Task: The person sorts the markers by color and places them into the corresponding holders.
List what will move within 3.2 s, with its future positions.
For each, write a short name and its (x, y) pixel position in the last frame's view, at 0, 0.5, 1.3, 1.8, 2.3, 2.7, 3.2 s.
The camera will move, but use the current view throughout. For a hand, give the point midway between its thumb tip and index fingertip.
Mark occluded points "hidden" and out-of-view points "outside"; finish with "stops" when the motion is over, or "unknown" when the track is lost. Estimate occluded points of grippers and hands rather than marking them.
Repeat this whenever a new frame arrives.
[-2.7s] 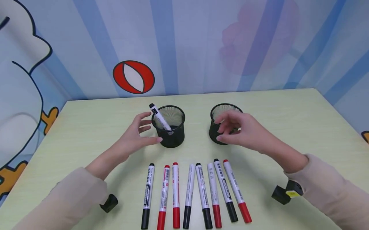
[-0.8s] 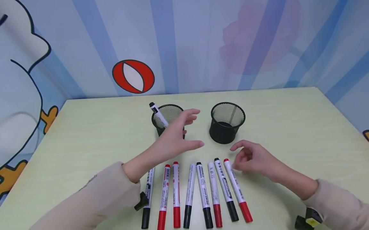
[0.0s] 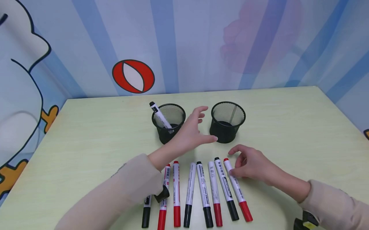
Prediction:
white marker with red cap: (238, 189) (239, 190) (248, 190) (254, 179) (262, 155) (264, 136) (257, 116)
left hand: (209, 121) (213, 118) (217, 118) (221, 118) stops
right hand: (224, 159) (223, 162) (227, 163) (235, 152) (248, 129) (252, 114) (250, 95)

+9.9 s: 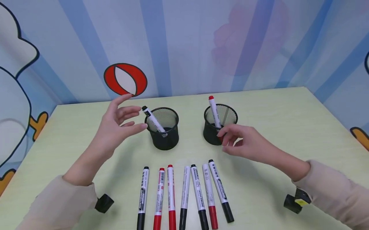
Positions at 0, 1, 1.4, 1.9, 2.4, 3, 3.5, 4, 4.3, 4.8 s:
white marker with black cap: (221, 191) (221, 191) (221, 191) (220, 190) (220, 190) (224, 188) (226, 188) (229, 185) (225, 184) (224, 176)
left hand: (142, 108) (150, 123) (157, 126) (159, 126) stops
right hand: (217, 142) (211, 161) (210, 163) (209, 164) (208, 163) (209, 162) (209, 163) (211, 162) (209, 158) (208, 150)

